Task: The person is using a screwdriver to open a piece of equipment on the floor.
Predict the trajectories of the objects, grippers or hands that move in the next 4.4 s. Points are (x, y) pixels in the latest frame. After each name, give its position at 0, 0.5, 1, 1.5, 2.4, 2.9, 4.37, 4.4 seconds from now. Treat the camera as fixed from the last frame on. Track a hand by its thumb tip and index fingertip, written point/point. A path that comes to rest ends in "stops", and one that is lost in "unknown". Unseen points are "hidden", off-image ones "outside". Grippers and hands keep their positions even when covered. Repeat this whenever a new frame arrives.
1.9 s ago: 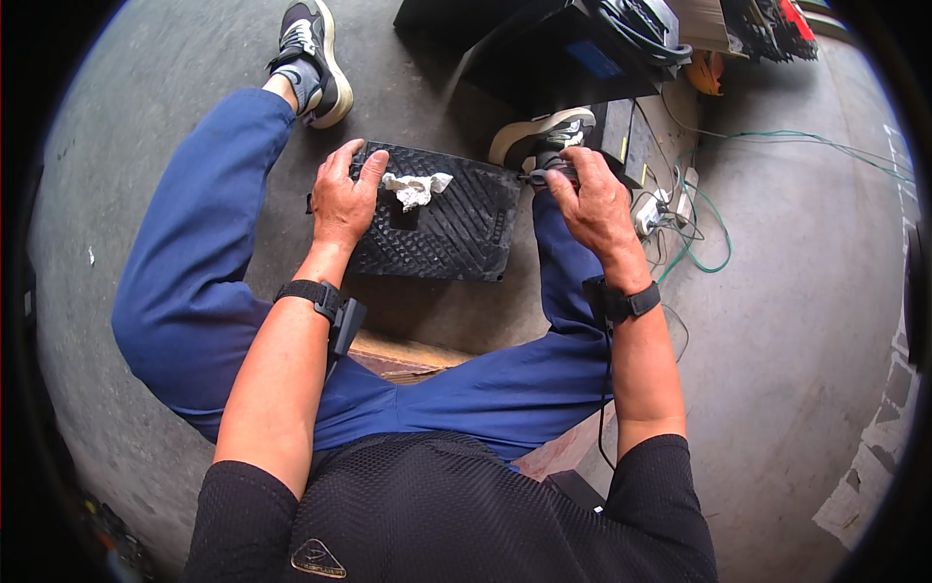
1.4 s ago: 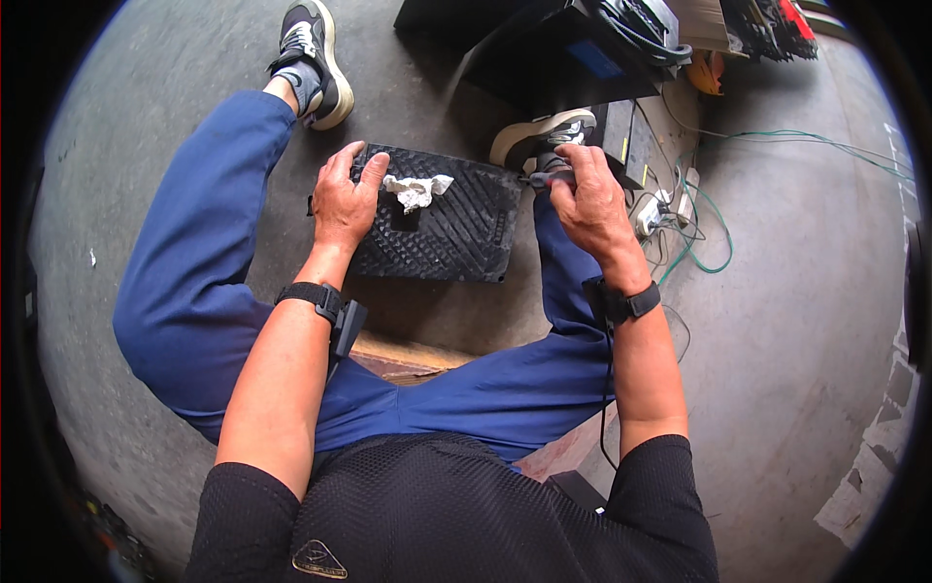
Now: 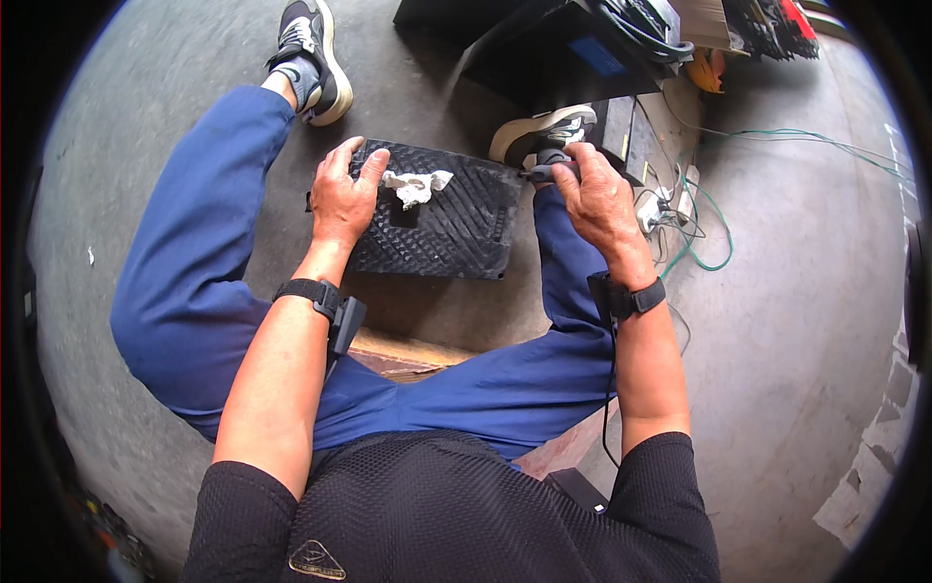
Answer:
black and red screwdriver: (546, 173) (555, 174) (557, 171) (568, 174) (587, 179) (555, 172) (551, 164) (550, 164)
right hand: (558, 174)/(569, 150) (560, 181)/(566, 153) (554, 179)/(574, 153) (569, 184)/(588, 162) (597, 184)/(618, 163) (551, 179)/(570, 156) (555, 167)/(561, 148) (554, 166)/(561, 148)

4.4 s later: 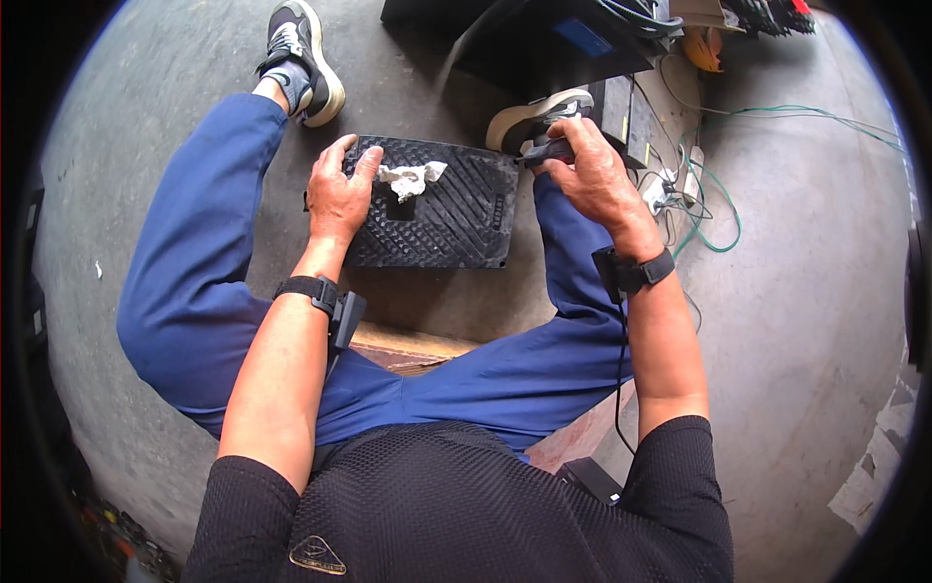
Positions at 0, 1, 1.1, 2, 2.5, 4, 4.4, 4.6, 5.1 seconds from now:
black and red screwdriver: (545, 152) hidden hidden hidden hidden (549, 212) (533, 218) (546, 218) (548, 225)
left hand: (377, 150)/(351, 135) (318, 214)/(318, 219) (302, 199)/(296, 195) (321, 188)/(299, 180) (473, 227)/(471, 186) (404, 293)/(397, 284) (431, 297)/(414, 300) (434, 295)/(415, 299) (445, 294)/(418, 306)
right hand: (549, 153)/(555, 135) (524, 158)/(539, 161) (526, 181)/(540, 177) (543, 218)/(541, 193) (533, 215)/(554, 197) (548, 217)/(556, 204) (554, 217)/(560, 201) (552, 223)/(554, 201) (553, 232)/(553, 203)

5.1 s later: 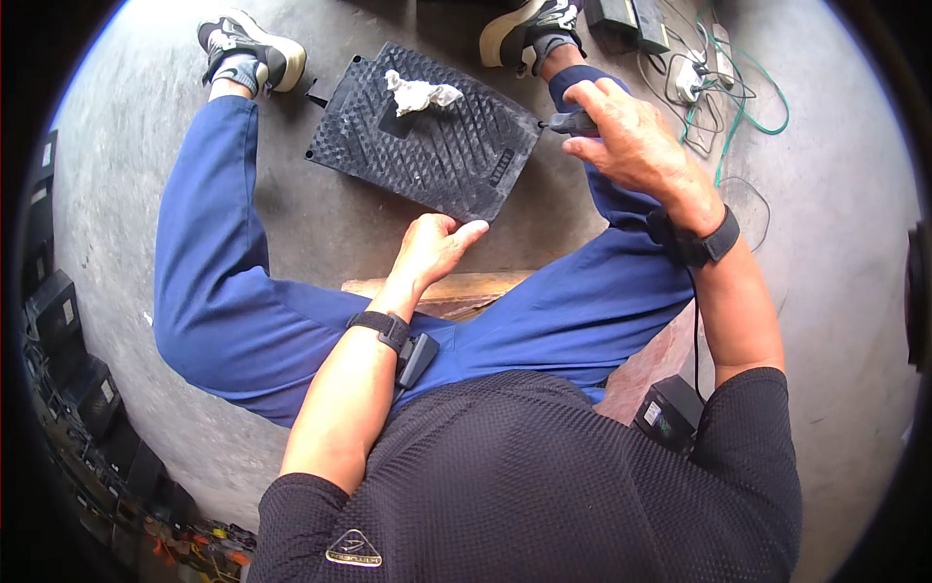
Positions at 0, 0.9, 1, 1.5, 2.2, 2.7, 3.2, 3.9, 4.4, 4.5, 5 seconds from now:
black and red screwdriver: (571, 124) (570, 122) (570, 123) (571, 121) (566, 123) (661, 101) (665, 103) (711, 57) (738, 69) (739, 68) (732, 65)
left hand: (481, 229)/(457, 248) (480, 231)/(455, 249) (480, 230)/(455, 248) (480, 230)/(456, 247) (480, 230)/(456, 244) (464, 245)/(449, 246) (479, 261)/(456, 257) (489, 260)/(468, 257) (480, 243)/(470, 261) (477, 245)/(467, 260) (487, 248)/(471, 257)
right hand: (580, 131)/(570, 98) (573, 135)/(580, 109) (574, 135)/(581, 109) (572, 134)/(581, 112) (576, 130)/(575, 105) (695, 111)/(693, 99) (715, 113)/(697, 93) (762, 89)/(732, 62) (766, 82)/(735, 60) (765, 76)/(734, 55) (769, 66)/(739, 45)

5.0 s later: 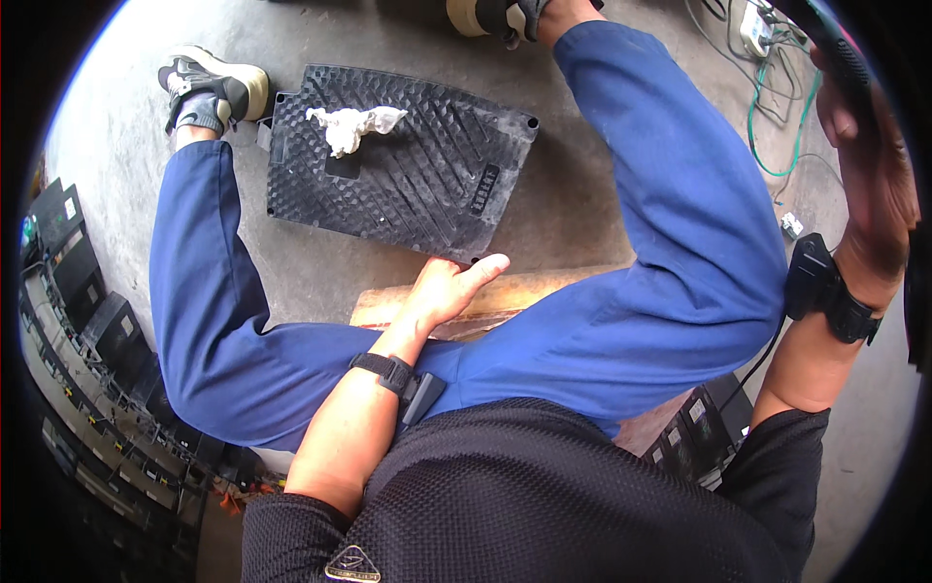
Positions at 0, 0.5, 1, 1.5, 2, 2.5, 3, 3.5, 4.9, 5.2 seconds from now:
black ribbed equipment box: (398, 162) (398, 162) (398, 162) (398, 162) (398, 162) (398, 162) (397, 146) (395, 153) (397, 134) (398, 137)
black and red screwdriver: (833, 47) (732, 107) (662, 133) (697, 232) (696, 198) hidden (574, 72) (568, 98) (553, 98) (558, 100)
left hand: (499, 261)/(487, 264) (500, 261)/(488, 257) (489, 255)/(483, 252) (396, 186)/(392, 189) (396, 203)/(392, 201) (353, 200)/(354, 194) (257, 152)/(280, 152) (260, 159)/(280, 143) (354, 182)/(355, 179) (355, 183)/(356, 179)

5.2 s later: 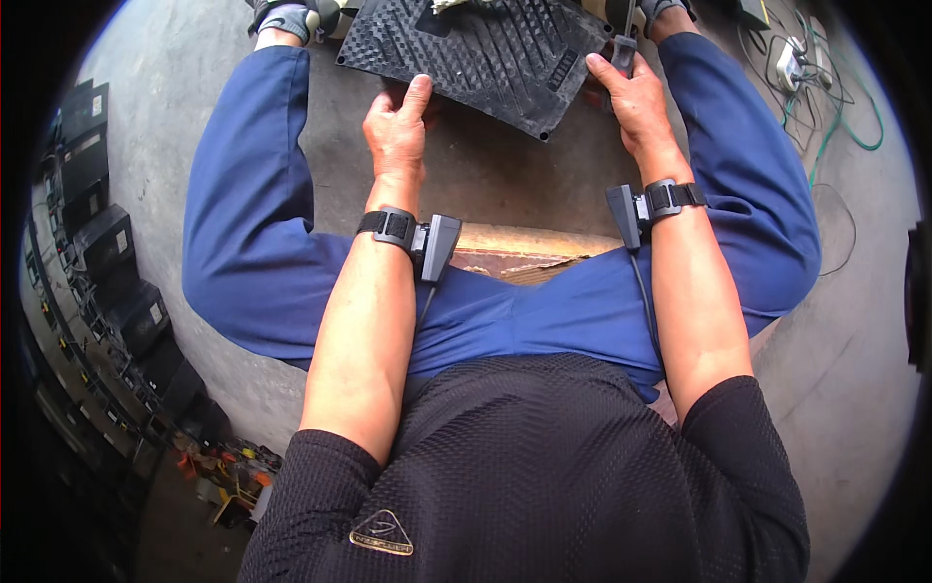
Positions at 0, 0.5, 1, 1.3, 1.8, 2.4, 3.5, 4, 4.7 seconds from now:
black and red screwdriver: (625, 47) (618, 54) (618, 41) (614, 35) (465, 41) (335, 33) (329, 42) (327, 52) (332, 24)
left hand: (424, 78)/(419, 85) (417, 78)/(413, 85) (423, 76)/(417, 88) (456, 80)/(440, 55) unknown
right hand: (586, 56)/(593, 50) (583, 57)/(590, 49) (584, 54)/(593, 46) (583, 64)/(593, 48) (495, 65)/(489, 30) (359, 18)/(349, 9) (328, 44)/(338, 13) (341, 55)/(320, 34) (391, 10)/outside

